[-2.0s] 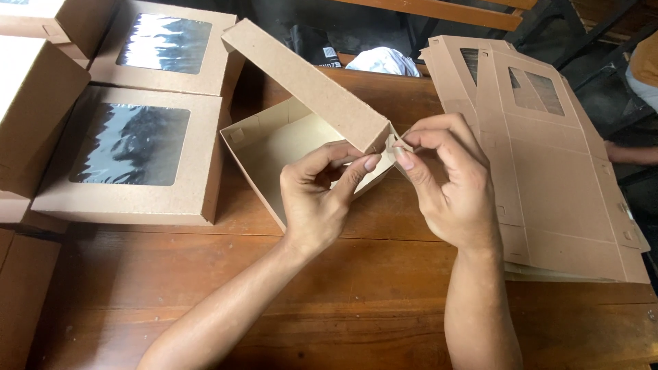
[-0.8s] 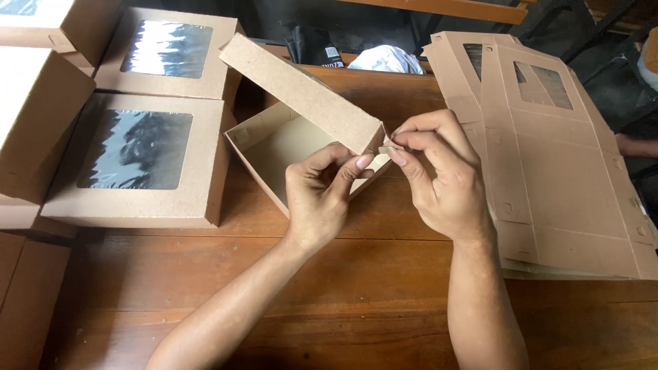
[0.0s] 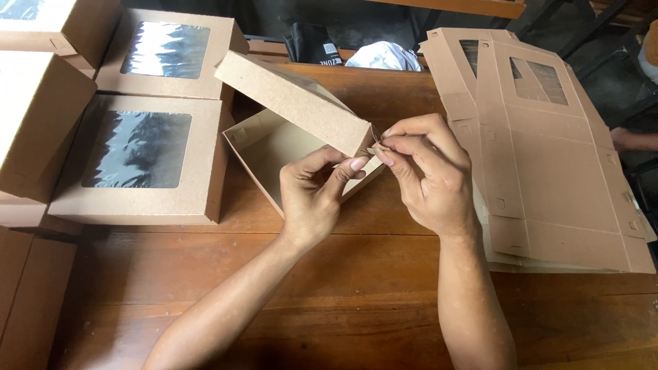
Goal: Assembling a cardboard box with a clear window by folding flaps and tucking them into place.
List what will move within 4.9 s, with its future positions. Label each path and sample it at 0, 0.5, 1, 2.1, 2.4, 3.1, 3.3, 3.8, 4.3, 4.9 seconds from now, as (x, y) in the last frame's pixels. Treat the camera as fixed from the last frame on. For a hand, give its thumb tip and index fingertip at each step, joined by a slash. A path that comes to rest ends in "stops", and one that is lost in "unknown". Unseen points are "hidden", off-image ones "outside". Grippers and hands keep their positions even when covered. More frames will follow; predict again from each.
left hand: (360, 161)/(359, 164) (362, 161)/(361, 166) (365, 161)/(365, 165) (362, 164)/(367, 136) (361, 161)/(368, 146) (358, 196)/(372, 140) (362, 203)/(376, 133) (357, 165)/(361, 144) (357, 171)/(358, 162) (353, 168)/(354, 173)
right hand: (381, 145)/(380, 145) (382, 146)/(381, 145) (383, 148)/(382, 151) (378, 151)/(393, 142) (380, 157)/(386, 150) (380, 153)/(382, 147) (374, 159)/(378, 140) (360, 172)/(387, 144) (362, 180)/(385, 171) (354, 182)/(375, 172)

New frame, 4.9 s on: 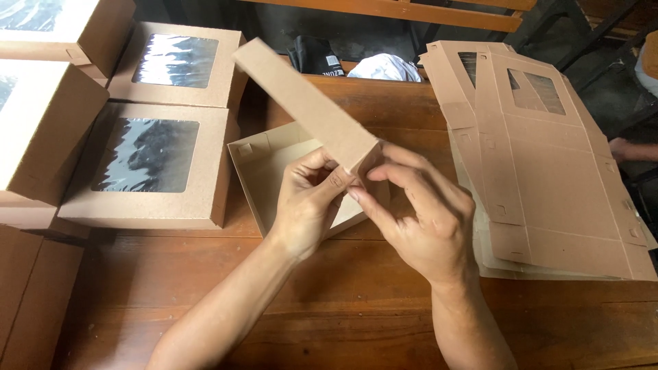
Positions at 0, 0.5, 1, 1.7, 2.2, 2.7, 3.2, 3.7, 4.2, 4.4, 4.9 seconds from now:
brown cardboard box with windowed lid: (308, 139) (312, 141) (314, 146) (310, 149) (310, 148) (313, 150) (323, 147) (385, 155) (375, 193) stops
left hand: (354, 170)/(355, 175) (366, 173)/(361, 167) (354, 171)/(356, 171) (365, 177)/(365, 173) (354, 172)/(363, 177) (371, 180)/(364, 179) (378, 189)/(385, 172) (254, 102)/(262, 98) (298, 126)/(265, 61) (290, 121)/(273, 69) (314, 136)/(318, 112)
right hand: (355, 183)/(375, 174) (351, 199)/(387, 180) (362, 197)/(377, 182) (358, 192)/(372, 171) (361, 197)/(367, 178) (358, 203)/(373, 190) (370, 193)/(394, 164) (516, 130)/(516, 110) (534, 127)/(550, 93) (507, 127)/(516, 98) (457, 167)/(497, 124)

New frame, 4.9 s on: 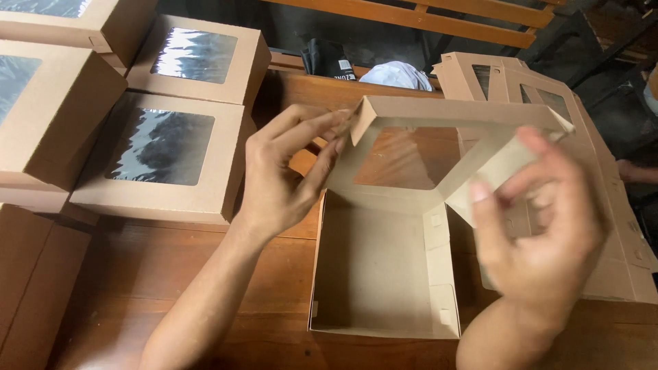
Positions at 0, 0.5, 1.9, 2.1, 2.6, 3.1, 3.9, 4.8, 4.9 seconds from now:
brown cardboard box with windowed lid: (396, 200) (438, 219) stops
left hand: (340, 138)/(347, 115) (378, 178)/(385, 167) (378, 170)/(379, 163) (376, 170)/(377, 164) (381, 173)/(387, 166) (389, 181)/(390, 170) (381, 174)/(379, 164) stops
right hand: (480, 178)/(524, 138) (407, 182)/(428, 159) (397, 187)/(411, 158) (394, 187)/(409, 157) (411, 178)/(426, 159) (405, 176)/(418, 160) (382, 208)/(406, 157) (399, 182)/(416, 164) (411, 172)/(415, 164)

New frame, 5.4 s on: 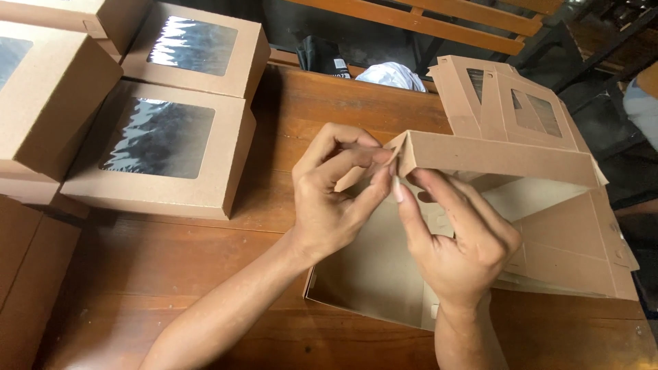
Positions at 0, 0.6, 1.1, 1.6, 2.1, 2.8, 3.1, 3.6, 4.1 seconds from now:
brown cardboard box with windowed lid: (434, 216) (428, 209) (425, 202) (428, 200) (434, 200) (436, 201) (435, 202) (433, 200) (433, 206)
left hand: (393, 164)/(390, 152) (387, 158)/(388, 154) (377, 149)/(380, 144) (382, 152)/(384, 147) (385, 152)/(386, 151) (384, 155)/(385, 149) (386, 159)/(385, 150) (385, 156)/(384, 148) (379, 154)/(380, 147)
right hand: (403, 175)/(414, 175) (399, 163)/(390, 174) (394, 162)/(398, 161) (398, 164)/(401, 162) (396, 167)/(401, 169) (401, 165)/(394, 159) (403, 165)/(397, 165) (396, 171)/(390, 168) (393, 192)/(395, 166)

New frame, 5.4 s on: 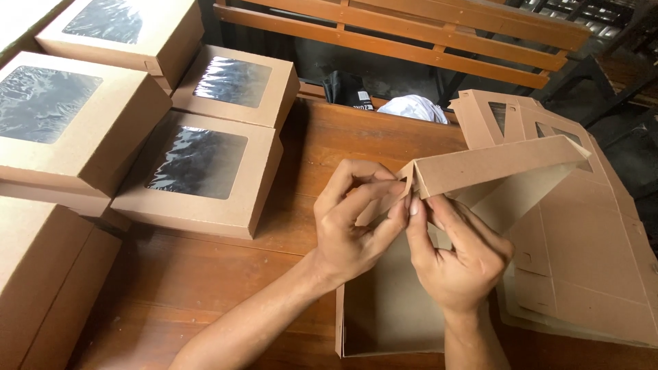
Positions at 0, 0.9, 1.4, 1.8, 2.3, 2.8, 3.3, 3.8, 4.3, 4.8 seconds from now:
right hand: (421, 195)/(421, 195) (422, 199)/(414, 203) (419, 205)/(425, 194) (420, 206)/(422, 193) (411, 223)/(424, 188) (396, 244)/(413, 186) (405, 233)/(418, 189) (396, 244)/(417, 184) (395, 245)/(411, 188) (417, 192)/(418, 179)

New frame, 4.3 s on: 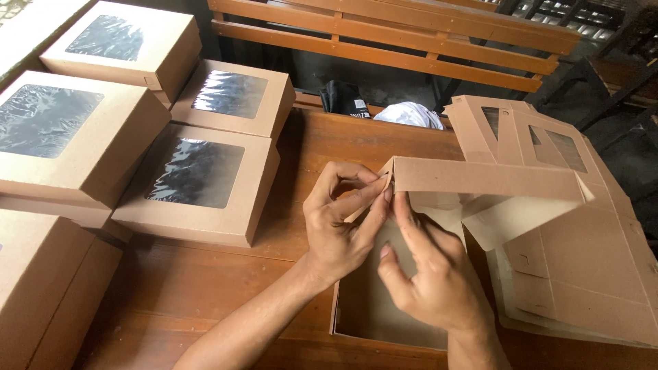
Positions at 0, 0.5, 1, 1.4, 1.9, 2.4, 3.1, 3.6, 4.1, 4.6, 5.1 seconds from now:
brown cardboard box with windowed lid: (432, 233) (435, 234) (433, 230) (433, 230) (432, 231) (431, 234) (398, 212) (384, 204) (383, 207) (379, 218) (382, 225)
left hand: (386, 190)/(389, 177) (387, 189)/(387, 179) (391, 194)/(394, 183) (386, 194)/(392, 182) (390, 194)/(389, 184) (381, 197)/(385, 204) (323, 153)/(319, 159) (310, 133)/(306, 142) (302, 136)/(303, 141) (309, 131)/(307, 142) (307, 141)/(303, 151)
right hand: (387, 247)/(399, 191) (406, 195)/(406, 182) (408, 194)/(407, 185) (403, 191)/(398, 182) (404, 191)/(399, 189) (403, 201)/(400, 191) (449, 236)/(449, 226) (475, 179)/(503, 159) (500, 177)/(500, 212) (509, 193)/(508, 229) (519, 206)/(534, 238)

